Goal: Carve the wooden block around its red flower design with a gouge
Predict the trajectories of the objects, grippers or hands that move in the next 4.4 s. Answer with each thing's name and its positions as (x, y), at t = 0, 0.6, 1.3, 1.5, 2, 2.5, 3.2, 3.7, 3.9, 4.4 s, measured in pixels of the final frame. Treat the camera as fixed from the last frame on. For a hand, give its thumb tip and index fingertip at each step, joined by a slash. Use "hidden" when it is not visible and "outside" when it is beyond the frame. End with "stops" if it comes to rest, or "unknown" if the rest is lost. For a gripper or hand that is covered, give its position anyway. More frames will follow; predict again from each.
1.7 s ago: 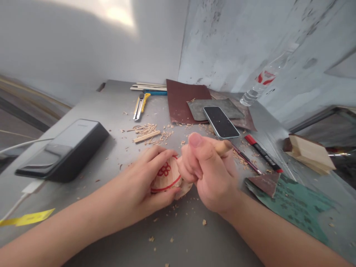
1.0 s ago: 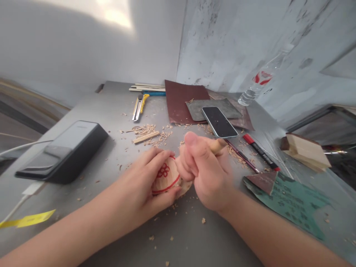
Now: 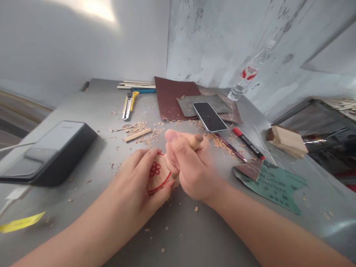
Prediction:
wooden-handled gouge: (192, 142) (222, 134) (209, 130) (207, 132) (218, 137) (219, 156) (212, 138) (217, 139) (213, 140) (207, 143)
left hand: (169, 180)/(168, 155) (160, 180)/(171, 153) (158, 187)/(175, 153) (158, 189)/(177, 157) (161, 187)/(179, 156) (163, 185)/(172, 155) (162, 184)/(169, 155) (164, 184)/(168, 156) (165, 183)/(167, 156) (167, 184)/(165, 157)
right hand: (163, 134)/(188, 164) (198, 120)/(208, 157) (189, 119)/(196, 152) (190, 123)/(193, 152) (201, 123)/(205, 163) (190, 139)/(203, 184) (185, 129)/(201, 164) (181, 122)/(202, 161) (179, 121)/(200, 162) (174, 127)/(189, 166)

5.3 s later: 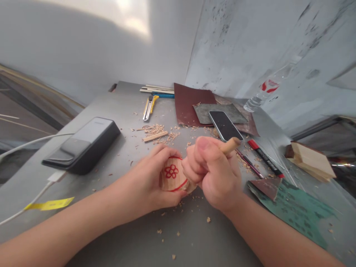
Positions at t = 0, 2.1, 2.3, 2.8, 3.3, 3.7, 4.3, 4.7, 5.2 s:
wooden block with red flower design: (172, 174) (172, 174) (171, 174) (173, 171) (174, 170) (171, 162) (174, 162) (170, 161) (170, 163)
wooden-handled gouge: (225, 148) (226, 155) (246, 147) (222, 160) (199, 179) (202, 195) (218, 172) (217, 172) (214, 171)
left hand: (182, 189)/(183, 164) (183, 188)/(181, 162) (182, 189)/(180, 162) (184, 180)/(185, 156) (179, 168)/(182, 155) (177, 162)/(172, 144) (176, 159)/(178, 147) (179, 167)/(182, 151) (180, 173)/(185, 153)
right hand: (197, 136)/(212, 170) (199, 143)/(212, 174) (219, 132)/(227, 166) (233, 132)/(207, 157) (205, 170)/(212, 173) (204, 200)/(202, 198) (215, 174)/(223, 184) (207, 174)/(211, 181) (205, 170)/(210, 182)

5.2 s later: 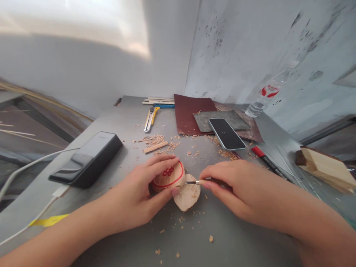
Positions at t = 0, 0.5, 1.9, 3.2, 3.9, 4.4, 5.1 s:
wooden block with red flower design: (169, 175) (167, 171) (161, 170) (165, 161) (165, 164) (165, 162) (162, 172)
wooden-handled gouge: (214, 182) (207, 176) (205, 170) (199, 174) (198, 177) stops
left hand: (179, 186)/(184, 164) (169, 158)/(174, 183) (181, 172)/(167, 187) (166, 166)/(179, 163) (170, 171)/(175, 149) (170, 169)/(170, 150) (180, 183)/(173, 154)
right hand: (205, 182)/(211, 195) (203, 178)/(198, 185) (201, 171)/(195, 173) (194, 172)/(192, 181) (191, 174)/(183, 185) (191, 176)/(183, 183) (191, 178)/(183, 182)

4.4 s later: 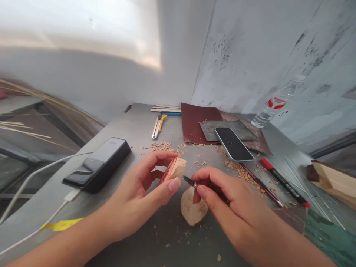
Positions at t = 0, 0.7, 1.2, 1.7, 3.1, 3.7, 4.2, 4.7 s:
wooden block with red flower design: (174, 172) (170, 182) (172, 184) (173, 190) (171, 192) (173, 189) (163, 158) (171, 147)
wooden-handled gouge: (207, 189) (206, 190) (212, 179) (214, 190) (191, 205) (209, 201) (208, 193) (206, 183)
plain wooden disc: (194, 205) (194, 205) (194, 205) (194, 205) (194, 205) (194, 205) (199, 212) (195, 188)
left hand: (179, 180)/(178, 160) (188, 194)/(181, 164) (190, 208)/(183, 159) (188, 211)/(188, 169) (185, 177)/(180, 173) (183, 181)/(184, 167) (175, 147)/(166, 136) (179, 135)/(178, 133)
right hand: (199, 188)/(191, 195) (199, 190)/(191, 194) (205, 178)/(197, 176) (206, 190)/(202, 196) (197, 207)/(201, 218) (201, 199)/(204, 210) (198, 233)/(193, 192) (193, 190)/(192, 181)

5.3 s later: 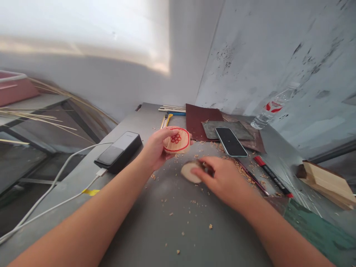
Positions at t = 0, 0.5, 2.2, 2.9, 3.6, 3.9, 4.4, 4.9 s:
wooden block with red flower design: (177, 139) (174, 138) hidden (186, 151) (189, 161) (187, 162) (189, 170) (189, 172)
wooden-handled gouge: (206, 166) (164, 220) (216, 174) (211, 177) (215, 160) (223, 154) (224, 142) (212, 161)
plain wooden disc: (191, 173) (168, 245) (199, 176) (192, 185) stops
right hand: (194, 169)/(197, 171) (166, 262)/(157, 226) (198, 191)/(195, 168) (206, 180)/(193, 175) (208, 163)/(203, 158) (211, 164)/(206, 144) (226, 142)/(230, 136) (207, 165)/(204, 166)

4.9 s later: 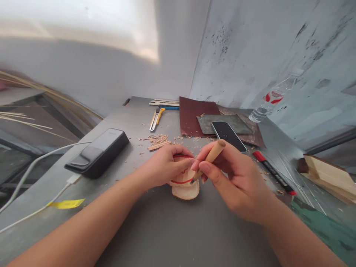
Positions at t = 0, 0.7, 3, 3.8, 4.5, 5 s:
wooden-handled gouge: (208, 161) (208, 160) hidden (218, 184) (218, 183) (222, 185)
left hand: (196, 165)/(192, 165) (198, 164)/(193, 164) (198, 159)/(193, 162) (195, 157)/(190, 162) stops
right hand: (202, 165)/(199, 167) (195, 172)/(199, 177) unknown

